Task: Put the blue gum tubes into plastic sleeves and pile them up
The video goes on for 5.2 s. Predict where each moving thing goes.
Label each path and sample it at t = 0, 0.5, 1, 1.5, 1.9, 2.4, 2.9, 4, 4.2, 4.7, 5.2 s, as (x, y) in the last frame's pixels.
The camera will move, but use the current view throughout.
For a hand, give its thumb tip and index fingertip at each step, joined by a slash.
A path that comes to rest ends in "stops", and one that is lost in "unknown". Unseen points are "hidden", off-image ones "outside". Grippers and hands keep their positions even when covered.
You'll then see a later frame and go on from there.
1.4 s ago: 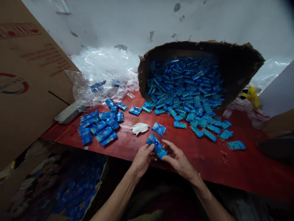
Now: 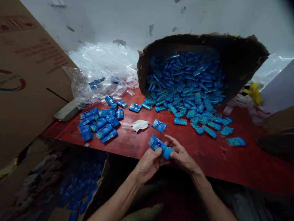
blue gum tube: (164, 151) (160, 151) (162, 147) (159, 147) (147, 143) (105, 128) hidden hidden hidden hidden hidden
blue printed plastic sleeve: (157, 145) (155, 146) (159, 145) (157, 145) (145, 141) (105, 128) hidden hidden hidden hidden hidden
left hand: (161, 148)/(167, 144) (161, 148)/(166, 145) (165, 150)/(171, 150) (164, 152)/(169, 151) (152, 147)/(157, 145) (102, 131)/(114, 126) (140, 135)/(140, 126) (157, 131)/(157, 134) (157, 131)/(156, 135) (160, 132)/(158, 133) (160, 128)/(159, 128)
right hand: (168, 154)/(165, 137) (164, 159)/(162, 137) (165, 157)/(161, 139) (163, 157)/(159, 142) (155, 148)/(151, 141) (156, 133)/(154, 129) (147, 128)/(148, 125) (158, 128)/(157, 128) (158, 126)/(156, 129) (160, 125)/(158, 125) (162, 127)/(162, 130)

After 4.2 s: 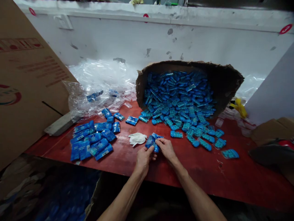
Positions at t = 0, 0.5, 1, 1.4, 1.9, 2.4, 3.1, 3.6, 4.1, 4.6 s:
blue gum tube: (176, 134) (176, 134) (176, 134) (176, 134) (174, 134) (170, 145) (164, 158) (162, 159) stops
blue printed plastic sleeve: (153, 144) (155, 145) (156, 141) (157, 143) (156, 148) (155, 150) (157, 153) (157, 156) stops
left hand: (155, 146)/(154, 149) (158, 146)/(156, 148) (158, 143)/(158, 142) (161, 145)/(160, 147) (155, 149)/(155, 153) (156, 151)/(157, 155) (157, 152)/(159, 156) (160, 157)/(164, 156) (162, 158)/(166, 159) (164, 158)/(167, 156)
right hand: (156, 140)/(154, 144) (158, 139)/(156, 138) (160, 141)/(160, 144) (163, 143)/(163, 150) (173, 138)/(173, 131) (175, 146)/(173, 138) (165, 166)/(167, 155) (168, 163)/(163, 148) (167, 162)/(164, 148) (166, 164)/(167, 145)

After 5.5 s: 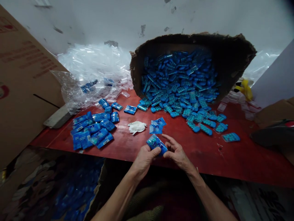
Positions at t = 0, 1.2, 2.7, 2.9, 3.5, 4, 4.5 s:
blue gum tube: (158, 145) (124, 121) stops
blue printed plastic sleeve: (156, 144) (124, 121) stops
blue gum tube: (193, 126) (193, 126) (188, 128) (177, 133) (166, 143) (163, 143) (159, 147)
blue printed plastic sleeve: hidden (157, 127) (155, 139) (154, 139) (154, 141) (152, 141) (152, 143)
left hand: (161, 149)/(164, 147) (150, 137)/(149, 137) (152, 138)/(154, 142) (151, 139)/(154, 143) (152, 140)/(154, 143) (151, 140)/(153, 144) (156, 141)/(156, 144)
right hand: (163, 155)/(162, 136) (159, 129)/(159, 131) (184, 130)/(183, 126) (176, 136)/(174, 130) (168, 148)/(161, 140) (168, 149)/(160, 144) (162, 155)/(157, 145)

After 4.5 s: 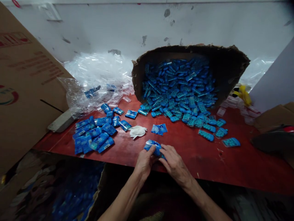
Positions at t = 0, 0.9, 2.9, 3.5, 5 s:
blue printed plastic sleeve: hidden hidden (151, 136) (148, 143) (148, 140)
left hand: (156, 146)/(157, 148) (156, 149)/(160, 150) (153, 139)/(151, 138) (150, 142)/(150, 146) (150, 140)/(150, 144)
right hand: (162, 159)/(157, 149) (160, 153)/(156, 143) (157, 134)/(156, 136) (156, 133)/(154, 136) (162, 135)/(161, 129)

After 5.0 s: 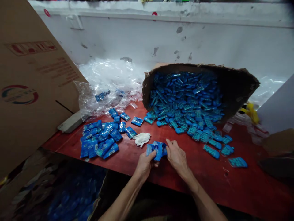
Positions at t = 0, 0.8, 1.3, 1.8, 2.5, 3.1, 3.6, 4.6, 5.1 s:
blue gum tube: hidden hidden hidden hidden (181, 145) (181, 145) (181, 148) (182, 148) (173, 164)
blue printed plastic sleeve: (154, 151) (158, 148) (158, 148) (158, 147) (160, 154) (160, 157) (159, 159) (160, 161) (160, 158)
handful of blue gum tubes: (150, 118) (150, 118) (148, 115) (164, 127) (171, 138) stops
left hand: (156, 151)/(156, 155) (160, 149)/(160, 152) (161, 147)/(160, 149) (160, 146)/(160, 150) (164, 154)/(164, 155) (161, 159)/(162, 161) (155, 161)/(157, 165) (155, 161)/(158, 167) (155, 160)/(158, 164)
right hand: (168, 146)/(167, 140) (163, 151)/(161, 152) (146, 119)/(146, 117) (158, 133)/(157, 130) (166, 152)/(165, 156) (170, 151)/(170, 158) (181, 151)/(181, 144) (180, 151)/(182, 145) (176, 169)/(171, 159)

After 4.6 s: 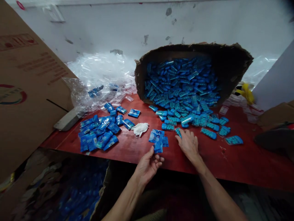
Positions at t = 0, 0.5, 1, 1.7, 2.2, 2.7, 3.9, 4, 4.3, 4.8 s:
blue gum tube: (179, 133) (170, 146) (168, 150) (167, 153) (162, 156) (162, 153) (158, 150) (156, 149) (150, 149) hidden
blue printed plastic sleeve: (158, 147) (158, 144) (157, 145) (159, 147) (158, 150) (159, 149) (155, 148) (154, 148) (147, 148) hidden
left hand: (154, 147)/(156, 152) (154, 146)/(156, 150) (153, 146)/(156, 150) (156, 146)/(160, 147) (157, 148)/(162, 149) (157, 149)/(164, 147) (158, 151)/(164, 152) (158, 151)/(163, 151) (153, 149)/(158, 151) (132, 132)/(130, 126)
right hand: (177, 136)/(179, 130) (173, 151)/(168, 142) (171, 155)/(165, 146) (170, 158)/(165, 149) (166, 157)/(162, 150) (164, 158)/(162, 137) (162, 158)/(157, 143) (160, 156)/(157, 142) (156, 159)/(153, 144) (149, 137)/(148, 130)

